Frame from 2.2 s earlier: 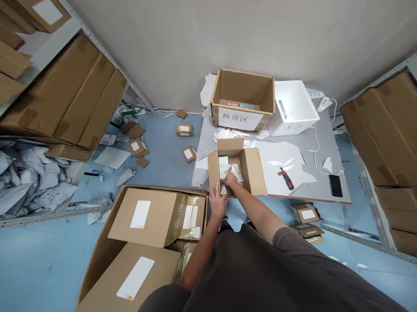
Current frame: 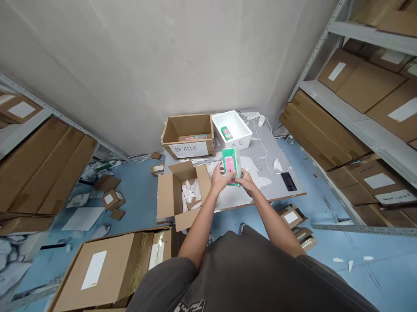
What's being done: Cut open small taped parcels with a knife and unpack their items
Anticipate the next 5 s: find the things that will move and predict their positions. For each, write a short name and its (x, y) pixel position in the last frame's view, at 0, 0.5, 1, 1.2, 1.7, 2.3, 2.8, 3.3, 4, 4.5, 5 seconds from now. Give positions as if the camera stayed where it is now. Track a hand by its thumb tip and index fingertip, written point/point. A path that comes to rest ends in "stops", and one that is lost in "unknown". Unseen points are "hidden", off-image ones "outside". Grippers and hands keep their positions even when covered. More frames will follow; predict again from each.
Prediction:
green and pink product box: (231, 165) (226, 163) (227, 163) (227, 162) (226, 165) (225, 164) (226, 166) (225, 162) (226, 167) (228, 177) (229, 178)
left hand: (235, 173)/(224, 162) (230, 172)/(223, 161) (230, 172)/(222, 161) (234, 173)/(222, 161) (230, 175)/(225, 161) (234, 172)/(221, 161) (232, 177)/(224, 162) (233, 170)/(221, 162) (230, 175)/(225, 162) (230, 183)/(226, 174) (229, 184)/(222, 170)

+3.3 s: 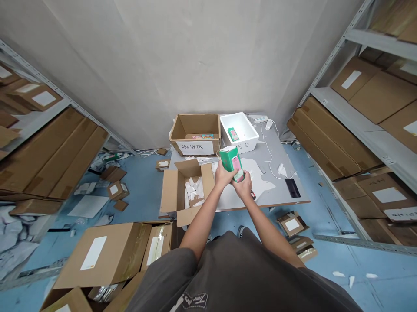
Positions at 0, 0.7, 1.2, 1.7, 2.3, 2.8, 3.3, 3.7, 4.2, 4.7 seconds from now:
green and pink product box: (231, 163) (232, 168) (231, 178) (232, 179) (232, 182) stops
left hand: (238, 171)/(227, 162) (235, 176)/(231, 163) (234, 184)/(230, 175) (232, 185)/(226, 171) (230, 181)/(231, 175) (227, 180)/(231, 179) (226, 184)/(229, 180) (230, 189)/(230, 178) stops
right hand: (230, 179)/(240, 171) (233, 180)/(234, 168) (230, 186)/(232, 178) unknown

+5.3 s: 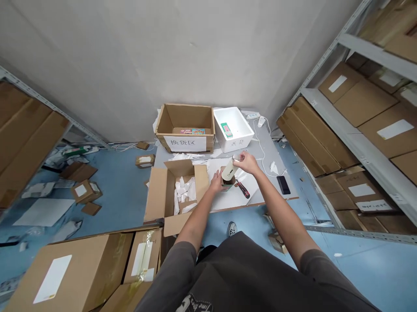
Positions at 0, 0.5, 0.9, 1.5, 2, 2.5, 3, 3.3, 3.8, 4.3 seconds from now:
cream thermos bottle: (230, 170) (232, 160) (235, 158) (243, 157) (240, 158) (238, 160) (241, 161) (242, 160) (241, 165) (235, 169)
right hand: (234, 164)/(240, 160) (237, 156)/(236, 148) (237, 167)/(237, 155) (242, 168)/(242, 154) (240, 171)/(242, 151) (238, 170)/(242, 150) (240, 170)/(240, 152) (240, 169)/(243, 150) (240, 172)/(243, 154) (235, 175)/(235, 162)

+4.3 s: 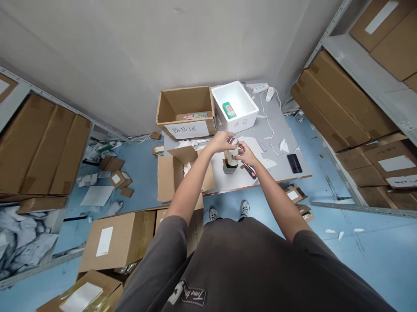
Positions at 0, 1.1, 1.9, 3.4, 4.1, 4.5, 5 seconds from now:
green and pink product box: (229, 166) (230, 164) (229, 164) (230, 166) (229, 166) (227, 162) (224, 143)
cream thermos bottle: (233, 152) (230, 163) (229, 163) hidden hidden hidden hidden
left hand: (234, 147)/(236, 139) (232, 166)/(232, 160) (223, 160)/(224, 157) (228, 172)/(230, 166) (229, 172)/(227, 160) (227, 168)/(226, 156) (223, 151)/(223, 135)
right hand: (233, 158)/(233, 144) (232, 168)/(233, 158) (232, 170)/(234, 158) (233, 169)/(231, 168) (232, 172)/(230, 162) (230, 168)/(228, 156) (226, 151)/(226, 136)

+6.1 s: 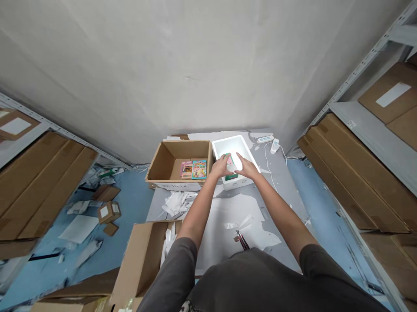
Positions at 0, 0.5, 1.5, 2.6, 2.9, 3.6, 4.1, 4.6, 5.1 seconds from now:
open cardboard shipping box with paper filler: (153, 258) (153, 258) (163, 266) (165, 259) (168, 259) (178, 262) (251, 282) outside outside
green and pink product box: (233, 166) (230, 179) hidden hidden hidden hidden hidden hidden hidden
left hand: (233, 174)/(232, 154) (212, 180)/(209, 161) (150, 290)/(153, 267) (150, 308)/(152, 307) (153, 309)/(156, 306) (163, 306)/(166, 302) (223, 311)/(224, 309) outside outside
right hand: (236, 171)/(235, 153) (229, 175)/(228, 156) (171, 273)/(169, 252) (185, 297)/(184, 300) (186, 300)/(187, 302) (196, 302)/(195, 304) outside outside outside

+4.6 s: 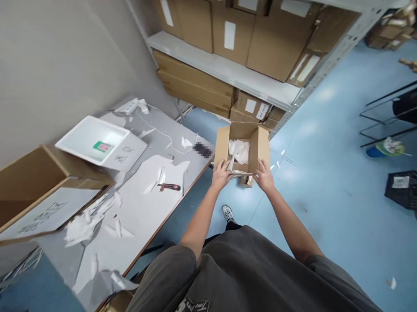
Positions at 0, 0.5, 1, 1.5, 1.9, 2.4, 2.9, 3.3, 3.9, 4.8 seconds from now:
open cardboard shipping box with paper filler: (242, 150) (272, 165) (263, 183) stops
long taped parcel with white labels: outside outside outside outside outside outside outside outside outside (138, 214)
left hand: (231, 175)/(231, 175) (265, 174)/(267, 168) (226, 162)/(225, 151) (137, 238)/(117, 234) outside outside outside outside outside (136, 240)/(126, 236)
right hand: (253, 174)/(253, 176) (283, 182)/(282, 171) (255, 157)/(254, 146) (166, 189)/(152, 180) outside outside outside outside outside (156, 211)/(146, 206)

